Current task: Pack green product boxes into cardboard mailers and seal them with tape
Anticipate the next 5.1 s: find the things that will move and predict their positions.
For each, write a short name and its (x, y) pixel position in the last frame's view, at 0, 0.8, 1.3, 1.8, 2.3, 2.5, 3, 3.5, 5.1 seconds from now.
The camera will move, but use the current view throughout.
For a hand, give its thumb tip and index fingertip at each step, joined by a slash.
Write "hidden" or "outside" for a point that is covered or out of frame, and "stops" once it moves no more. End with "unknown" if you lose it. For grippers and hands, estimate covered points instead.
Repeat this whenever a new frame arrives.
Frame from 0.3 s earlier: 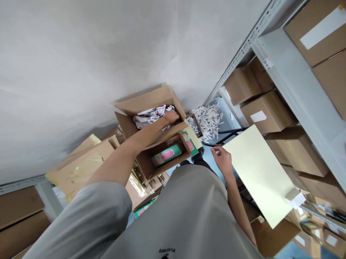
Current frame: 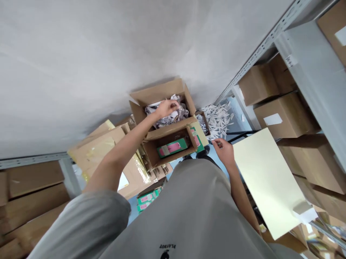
small cardboard mailer box: (170, 145) (170, 145) (170, 145) (170, 145) (170, 145) (170, 145) (171, 146) (188, 151) (294, 182)
clear plastic air cushion: (174, 109) (153, 147) (166, 154) (170, 149) (170, 149) (170, 149) (168, 149) (189, 154) hidden
right hand: (213, 140)/(212, 143) (178, 141)/(177, 123) (184, 147)/(185, 142) (182, 142)/(183, 136) (182, 149)/(181, 151) (179, 151)/(185, 157) (195, 141)/(198, 140) (218, 151)/(217, 154) unknown

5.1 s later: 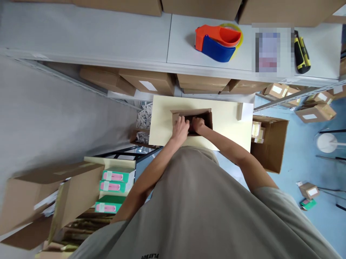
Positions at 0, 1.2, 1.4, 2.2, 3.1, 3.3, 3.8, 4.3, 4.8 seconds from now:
orange and blue tape dispenser: (218, 42) (218, 42) (218, 42) (217, 45) (193, 119) (187, 125) (186, 137) (187, 137) (197, 134)
left hand: (190, 128)/(190, 123) (182, 125)/(176, 107) (177, 126)/(177, 117) (180, 83)/(189, 78) (185, 135)/(185, 132) (182, 138)/(181, 137) (175, 137)/(175, 130) (176, 133)/(175, 134) (167, 126)/(168, 129)

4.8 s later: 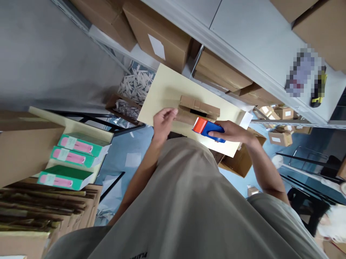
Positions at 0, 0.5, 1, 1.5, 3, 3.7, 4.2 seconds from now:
orange and blue tape dispenser: (209, 129) (209, 117) (209, 115) (210, 116) (227, 124) (225, 131) (225, 131)
left hand: (178, 108)/(175, 112) (169, 101)/(167, 105) (175, 103)/(175, 108) (190, 106)/(192, 98) (195, 109)/(191, 99) (193, 111)/(178, 102) (180, 113)/(179, 109)
right hand: (207, 135)/(213, 134) (205, 122)/(213, 123) (204, 120)/(211, 122) (203, 120)/(209, 122) (217, 123)/(222, 124) (203, 114)/(214, 114) (215, 121)/(211, 124)

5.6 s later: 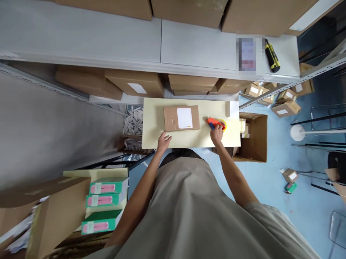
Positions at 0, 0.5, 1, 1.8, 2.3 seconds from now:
orange and blue tape dispenser: (217, 124) (218, 127) (229, 133) (234, 131) (225, 135)
left hand: (172, 136)/(168, 130) (186, 139)/(184, 139) (211, 124)/(210, 126) (220, 128)/(216, 131) (205, 135)/(203, 137)
right hand: (213, 130)/(215, 125) (215, 127)/(215, 130) (225, 140)/(222, 139) (229, 141)/(230, 138) (224, 142)/(226, 139)

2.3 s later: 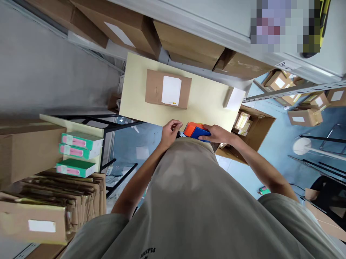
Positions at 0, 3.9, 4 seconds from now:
orange and blue tape dispenser: (197, 132) (204, 119) (200, 111)
left hand: (180, 123)/(179, 124) (186, 97)/(177, 75) (184, 100)/(177, 77)
right hand: (198, 138)/(205, 135) (200, 124)/(204, 119) (198, 116)/(201, 111)

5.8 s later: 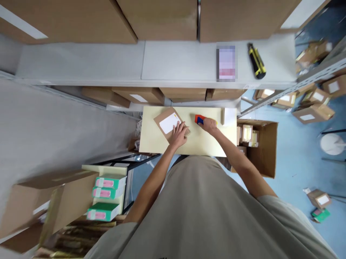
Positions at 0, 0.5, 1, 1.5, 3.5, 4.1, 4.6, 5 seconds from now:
small cardboard mailer box: (171, 125) (161, 128) (161, 128) (172, 125) (193, 134) (193, 128) stops
orange and blue tape dispenser: (203, 121) (192, 88) (181, 60) stops
left hand: (185, 137)/(189, 127) (191, 108)/(190, 90) (185, 101)/(187, 88) (186, 141)/(188, 132) (184, 135)/(184, 138) (181, 139)/(180, 132) (176, 129)/(177, 124) (207, 133)/(210, 130)
right hand: (199, 123)/(203, 124) (191, 94)/(195, 95) (181, 66)/(180, 55) (193, 136)/(195, 133) (204, 134)/(209, 141) (205, 139)/(206, 134) (224, 130)/(222, 123) (226, 124)/(225, 116)

